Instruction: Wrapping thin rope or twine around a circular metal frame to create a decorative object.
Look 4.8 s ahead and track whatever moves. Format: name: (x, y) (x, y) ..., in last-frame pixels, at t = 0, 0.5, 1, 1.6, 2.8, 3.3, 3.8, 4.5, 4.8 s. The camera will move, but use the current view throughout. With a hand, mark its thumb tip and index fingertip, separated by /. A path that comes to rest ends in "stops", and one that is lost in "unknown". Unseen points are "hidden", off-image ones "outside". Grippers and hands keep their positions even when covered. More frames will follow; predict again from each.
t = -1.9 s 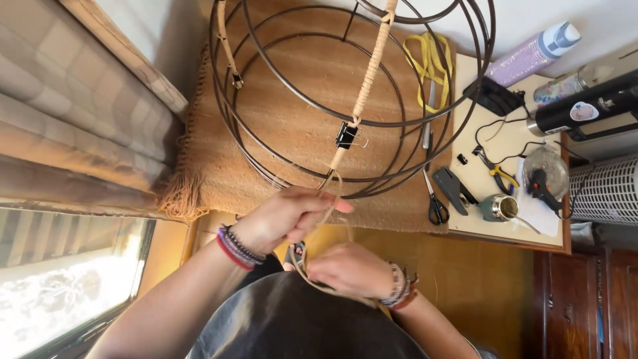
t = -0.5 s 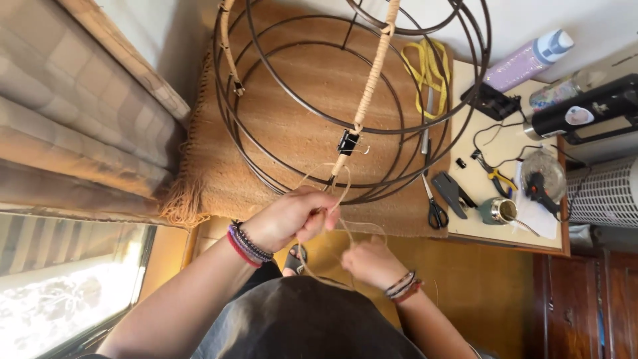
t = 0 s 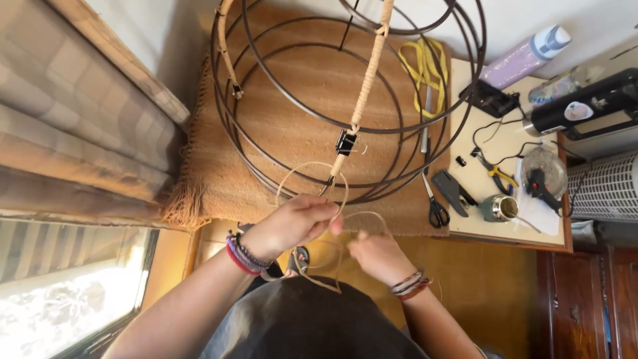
thin beige cane twine: (344, 199) (345, 198) (330, 200) (330, 202) (354, 191) (365, 181) (342, 207) (340, 203) (357, 181)
left hand: (338, 205)/(338, 235) (336, 211)/(331, 237) (337, 215)/(342, 222) (331, 202)/(321, 218) (340, 151)/(332, 145) (311, 179)/(307, 198) (321, 205)/(326, 199) (332, 199)/(344, 213) (346, 220)/(330, 231)
right hand: (349, 251)/(340, 247) (339, 257)/(345, 262) (364, 232)/(353, 241) (337, 254)/(332, 258) (363, 202)/(362, 202) (467, 225)/(474, 258) (351, 227)/(343, 238) (329, 259)/(325, 262) (373, 210)/(347, 193)

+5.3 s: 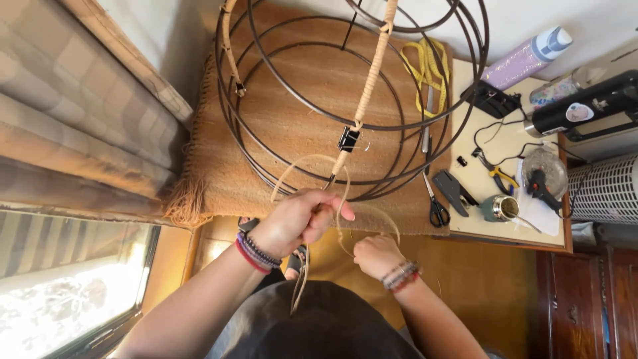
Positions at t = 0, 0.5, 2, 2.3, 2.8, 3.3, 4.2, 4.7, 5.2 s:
thin beige cane twine: (345, 194) (357, 185) (333, 192) (335, 190) (384, 205) (338, 157) (389, 194) (334, 209) (348, 184)
left hand: (330, 194)/(351, 215) (340, 212)/(348, 222) (343, 218)/(349, 227) (342, 211)/(339, 233) (327, 203)/(320, 220) (335, 154)/(306, 153) (296, 179)/(295, 203) (322, 202)/(321, 198) (343, 206)/(329, 230)
right hand: (357, 256)/(362, 261) (378, 239)/(368, 261) (375, 225)/(365, 236) (358, 221)/(337, 213) (339, 256)/(330, 219) (364, 174)/(357, 167) (422, 247)/(430, 258) (366, 205)/(363, 199) (356, 219)/(343, 203)

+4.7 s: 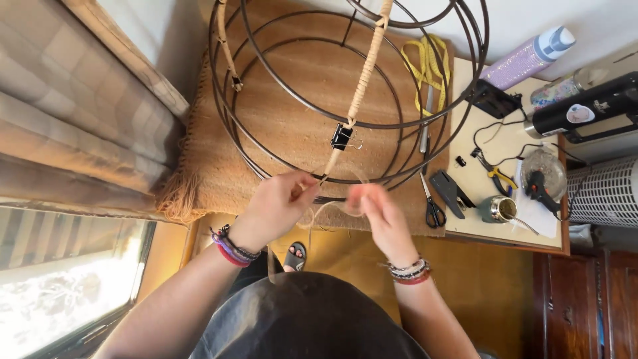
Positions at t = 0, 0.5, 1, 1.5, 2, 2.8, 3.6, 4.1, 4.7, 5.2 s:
thin beige cane twine: (329, 204) (344, 179) (355, 182) (353, 180) (362, 165) (346, 199) (323, 186) (337, 185) (352, 183) (348, 210)
left hand: (316, 197)/(316, 193) (338, 201)/(323, 225) (338, 206)/(326, 226) (336, 209)/(331, 222) (335, 221)/(328, 220) (331, 204)/(330, 221) (315, 196)/(317, 216) (303, 157)/(288, 143) (331, 139)/(329, 131) (341, 231)/(354, 233)
right hand: (361, 201)/(359, 195) (351, 215)/(339, 198) (346, 217)/(332, 208) (349, 205)/(325, 202) (372, 204)/(346, 193) (339, 225)/(329, 218) (341, 222)/(324, 226) (363, 174)/(351, 163) (362, 184)/(357, 182) (360, 225)/(363, 228)

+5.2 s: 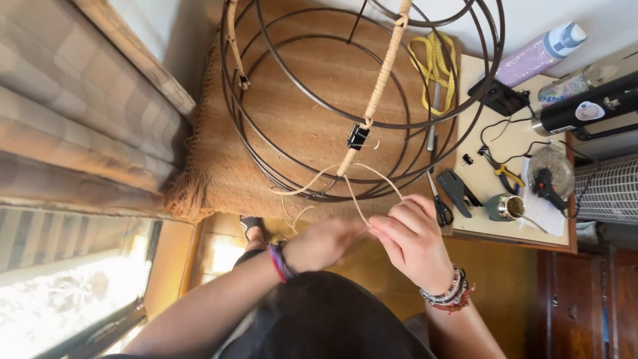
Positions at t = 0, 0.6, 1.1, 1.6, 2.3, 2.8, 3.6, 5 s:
thin beige cane twine: (359, 209) (386, 191) (360, 174) (349, 184) (344, 202) (351, 181) (345, 197) (336, 158)
left hand: (351, 230)/(364, 233) (341, 183)/(357, 189) (331, 199)/(345, 202) (344, 215)/(330, 236) (336, 211)/(340, 234) (341, 210)/(331, 240) (329, 225)/(339, 233) (338, 145)/(320, 138)
right hand: (372, 225)/(375, 228) (426, 242)/(434, 252) (373, 202)/(381, 175) (355, 226)/(345, 218) (332, 270)/(336, 282) (340, 260)/(334, 262) (336, 267)/(339, 275) (342, 169)/(343, 149)

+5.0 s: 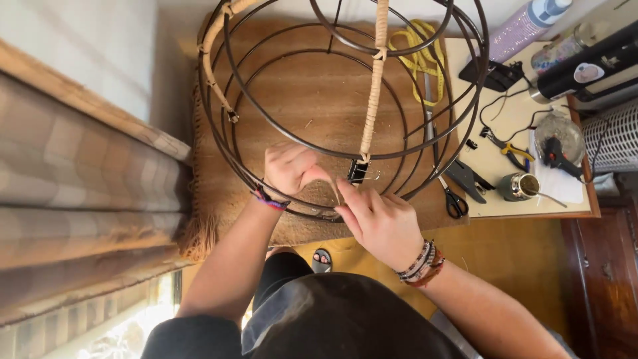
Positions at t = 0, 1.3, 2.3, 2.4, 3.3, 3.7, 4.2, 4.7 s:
thin beige cane twine: (335, 192) (364, 232) (351, 219) (354, 217) (345, 220) (343, 216) (350, 224) (346, 222)
left hand: (334, 177)/(314, 172) (358, 217)/(379, 227) (355, 228)/(375, 255) (364, 229)/(376, 258) (354, 228)/(368, 261) (363, 235)/(367, 246) (354, 227)/(360, 251) (361, 241)/(354, 233)
right hand: (342, 206)/(340, 186) (400, 272)/(404, 279) (391, 264)/(397, 271) (388, 254)/(392, 255) (384, 261)/(389, 269) (394, 265)/(391, 275) (382, 257)/(383, 258) (381, 272)/(377, 275)

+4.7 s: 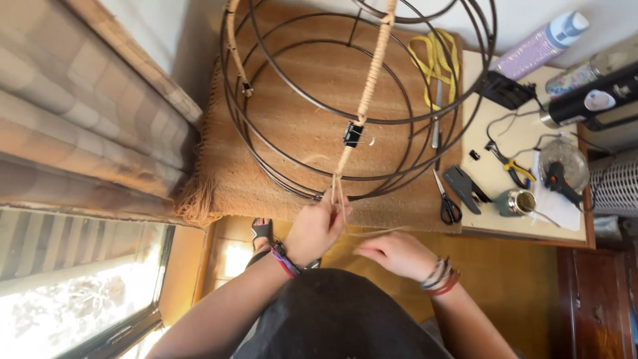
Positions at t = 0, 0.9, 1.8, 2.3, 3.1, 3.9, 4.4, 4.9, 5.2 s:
thin beige cane twine: (339, 194) (339, 178) (341, 192) (299, 217) (302, 299) (313, 269) (375, 218) (359, 204) (356, 206)
left hand: (350, 213)/(345, 205) (335, 179)/(339, 190) (316, 204)/(321, 206) (239, 183)/(251, 205) (227, 158)/(228, 145) (280, 120)/(270, 104) (346, 176)/(357, 176) (324, 176)/(333, 176) (312, 192)/(323, 199)
right hand: (365, 248)/(361, 252) (346, 163)/(349, 177) (359, 200)/(356, 191) (355, 199)/(340, 195) (356, 197)/(341, 195) (357, 195)/(341, 193) (372, 178)/(366, 177) (352, 163)/(354, 156) (368, 184)/(367, 178)

